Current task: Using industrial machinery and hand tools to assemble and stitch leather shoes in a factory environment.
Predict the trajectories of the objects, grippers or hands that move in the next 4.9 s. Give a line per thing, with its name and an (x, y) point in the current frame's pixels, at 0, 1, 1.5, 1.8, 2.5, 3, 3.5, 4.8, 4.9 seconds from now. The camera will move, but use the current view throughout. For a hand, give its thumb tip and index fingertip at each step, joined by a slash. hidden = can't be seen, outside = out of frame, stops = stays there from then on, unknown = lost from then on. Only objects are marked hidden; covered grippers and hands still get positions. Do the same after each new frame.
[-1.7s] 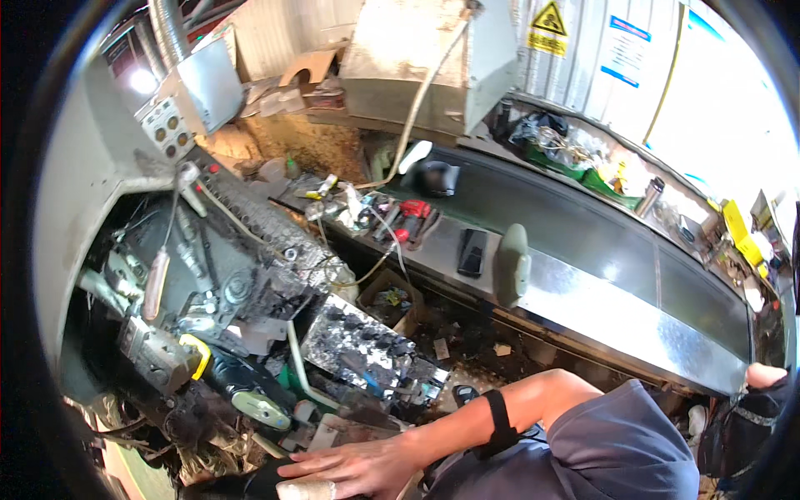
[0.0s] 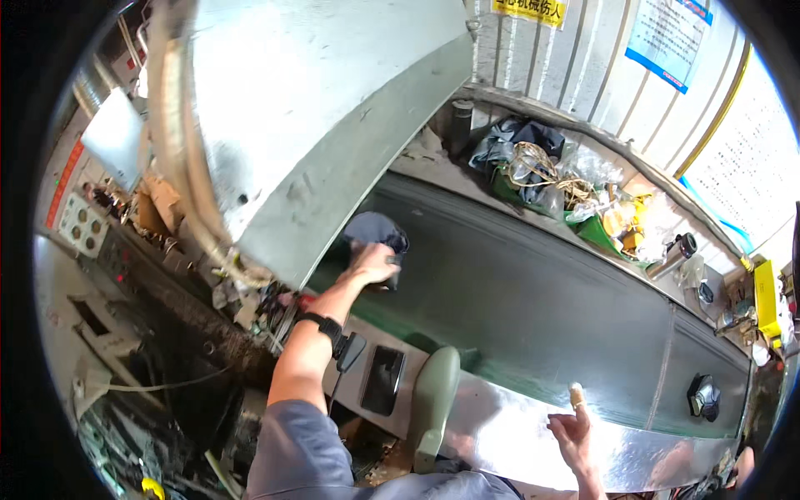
black leather shoe upper: (375, 240) (582, 415) (597, 428) (545, 477) (533, 471) (514, 479) outside (188, 496) (189, 495)
green plastic shoe last: hidden (405, 252) (553, 436) (557, 413) outside outside outside outside outside
left hand: (400, 273)/(392, 256) (386, 289)/(377, 256) (519, 486)/(536, 482) (548, 402)/(547, 414) (545, 429)/(527, 408) (519, 427)/(505, 421) (251, 482)/(244, 479) (196, 495)/(201, 488) (199, 495)/(202, 489)
right hand: (552, 424)/(575, 392) (605, 447)/(609, 434) (617, 472)/(610, 462) outside outside/(546, 490) outside/(557, 472) (370, 497)/(369, 476) (200, 479)/(201, 468) (203, 478)/(204, 466)

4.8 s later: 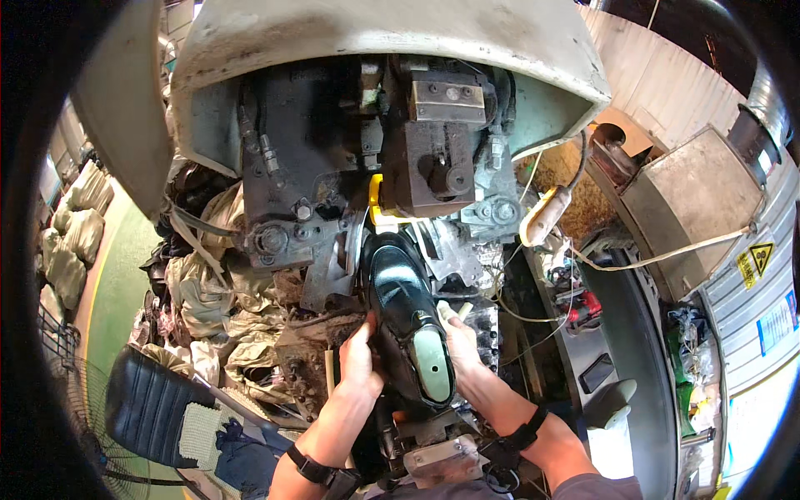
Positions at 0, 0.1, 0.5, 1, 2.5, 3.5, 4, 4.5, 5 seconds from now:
black leather shoe on green last: hidden hidden hidden hidden hidden (364, 457) (597, 450) outside hidden
green plastic shoe last: (431, 365) (432, 366) (423, 376) (424, 380) (423, 372) stops
left hand: (371, 316)/(385, 316) (371, 318)/(384, 318) (367, 318)/(379, 321) (364, 332)/(381, 333) (382, 353)/(383, 354) (250, 404)/(264, 363) (541, 385)/(543, 379) (588, 450)/(583, 443) (614, 428)/(609, 421)
right hand: (433, 314)/(440, 306) (432, 316)/(437, 307) (433, 306)/(434, 299) (462, 321)/(460, 318) (441, 311)/(445, 307) outside/(443, 437) (589, 476)/(621, 442) outside (604, 459)/(619, 443)

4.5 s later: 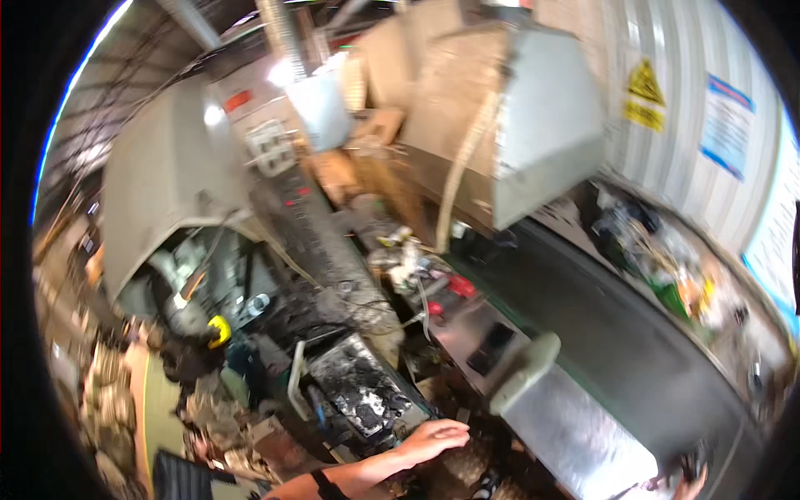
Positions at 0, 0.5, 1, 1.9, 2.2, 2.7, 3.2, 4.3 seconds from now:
green plastic shoe last: (525, 372) (504, 357) (498, 361) stops
black leather shoe upper: (488, 244) (488, 244) (488, 244) (571, 288) (577, 296) (619, 356) (647, 406) (627, 479)
green plastic shoe last: hidden hidden hidden (428, 216) (426, 227) (529, 280) (590, 406) (586, 384)
left hand: (452, 437)/(455, 428) (496, 397)/(491, 390) (486, 312)/(481, 296) (424, 241)/(408, 224) (425, 245)/(401, 235) (514, 299)/(530, 277) (555, 434)/(552, 424) (582, 403)/(582, 369)
right hand: (675, 431)/(668, 424) (527, 430)/(542, 402) (550, 434)/(573, 414) (583, 362)/(606, 358) (604, 374)/(606, 377) (626, 435)/(615, 430) (636, 485)/(632, 478) outside

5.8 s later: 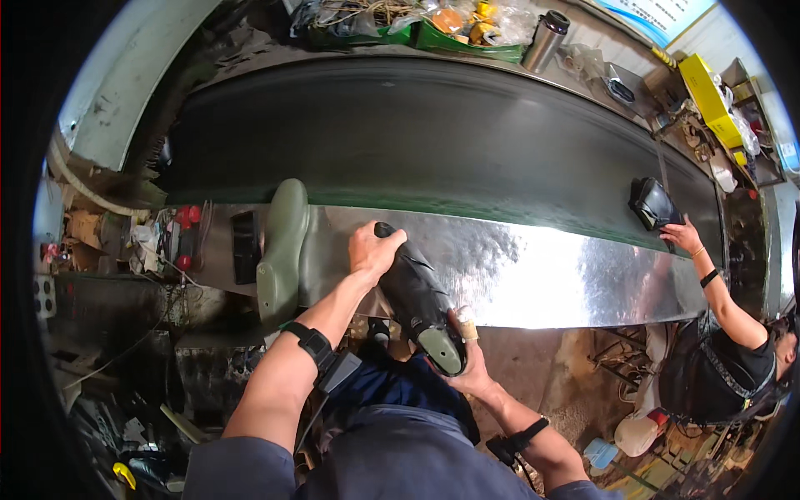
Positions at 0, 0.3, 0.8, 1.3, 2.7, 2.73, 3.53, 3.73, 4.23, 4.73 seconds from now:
black leather shoe upper: hidden (152, 475) (152, 475) (167, 458) hidden hidden hidden hidden hidden outside
green plastic shoe last: hidden hidden outside (196, 487) hidden hidden hidden hidden hidden outside
black leather shoe upper: (415, 294) (373, 318) (217, 444) (194, 465) (170, 459) stops
green plastic shoe last: (440, 349) (393, 397) outside (228, 499) (181, 488) stops
left hand: (401, 236)/(387, 232) (335, 222)/(325, 231) (152, 396)/(157, 390) (203, 469)/(179, 471) (185, 467)/(181, 457) (186, 467)/(182, 456) (231, 466)/(229, 460) (262, 452)/(256, 438) (279, 473)/(259, 458) outside
right hand: (429, 368)/(455, 313) (415, 301)/(443, 261) (230, 401)/(222, 370) (195, 444)/(185, 426) (168, 437)/(166, 415) (169, 437)/(166, 415) (185, 358)/(186, 323) (217, 348)/(228, 313) (193, 355)/(196, 317) outside

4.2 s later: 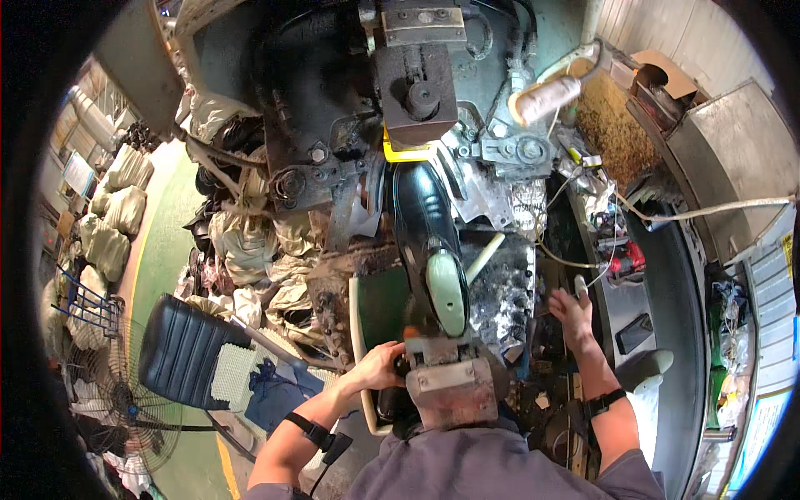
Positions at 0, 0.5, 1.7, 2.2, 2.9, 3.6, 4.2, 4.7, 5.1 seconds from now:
black leather shoe upper: hidden (364, 430) (676, 496) (676, 496) (676, 496) (676, 496) (676, 496) hidden hidden
green plastic shoe last: hidden (405, 470) (666, 495) (666, 495) (666, 495) (666, 495) (666, 495) hidden hidden
green plastic shoe last: (644, 369) (644, 369) (642, 359) (635, 350) stops
black leather shoe upper: hidden (658, 222) (658, 222) (658, 222) (658, 222) (668, 404) (672, 456) (655, 455) (611, 423)
green plastic shoe last: hidden hidden (703, 244) hidden hidden (659, 254) (665, 414) (664, 411) (644, 435)
left hand: (408, 383)/(415, 352) (244, 337)/(276, 307) (630, 388)/(640, 365) (638, 359)/(639, 334) (660, 241)/(656, 232) (637, 257)/(646, 236) (629, 442)/(639, 445) (662, 443)/(658, 435) (663, 398)/(655, 396)
right hand: (563, 291)/(579, 283) (445, 477)/(446, 405) (647, 474)/(653, 474) (584, 480)/(615, 468) (681, 361)/(674, 376) (671, 428)/(667, 431) outside/(641, 493) (656, 498)/(658, 493) (604, 459)/(626, 458)

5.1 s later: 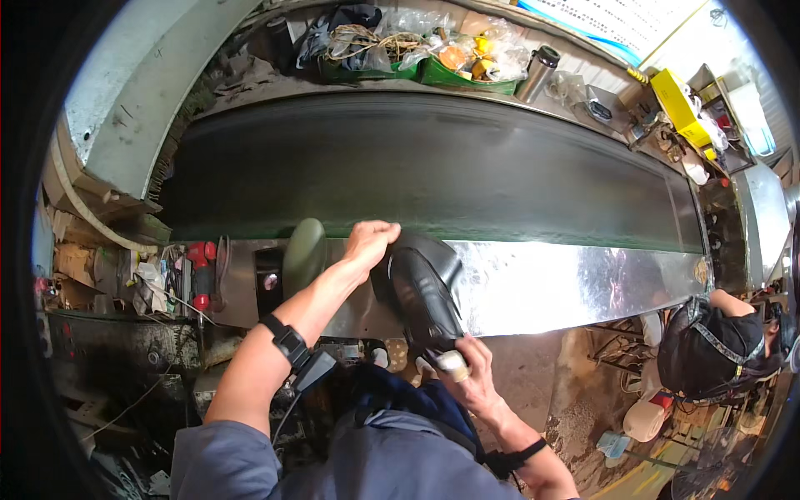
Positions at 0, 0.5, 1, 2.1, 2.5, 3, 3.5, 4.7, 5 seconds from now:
black leather shoe upper: (421, 290) (430, 317) (413, 320) outside outside outside outside (211, 494) (210, 489)
green plastic shoe last: (429, 308) (456, 361) (462, 369) outside outside outside outside outside outside
left hand: (398, 225)/(396, 232) (407, 267)/(383, 261) (381, 266)/(365, 269) outside outside outside outside outside outside
right hand: (441, 369)/(450, 352) (447, 379)/(472, 327) (466, 350)/(466, 296) (242, 492)/(232, 486) outside/(207, 499) outside/(201, 497) (202, 491)/(199, 485) (201, 488)/(202, 484) (204, 475)/(206, 464)

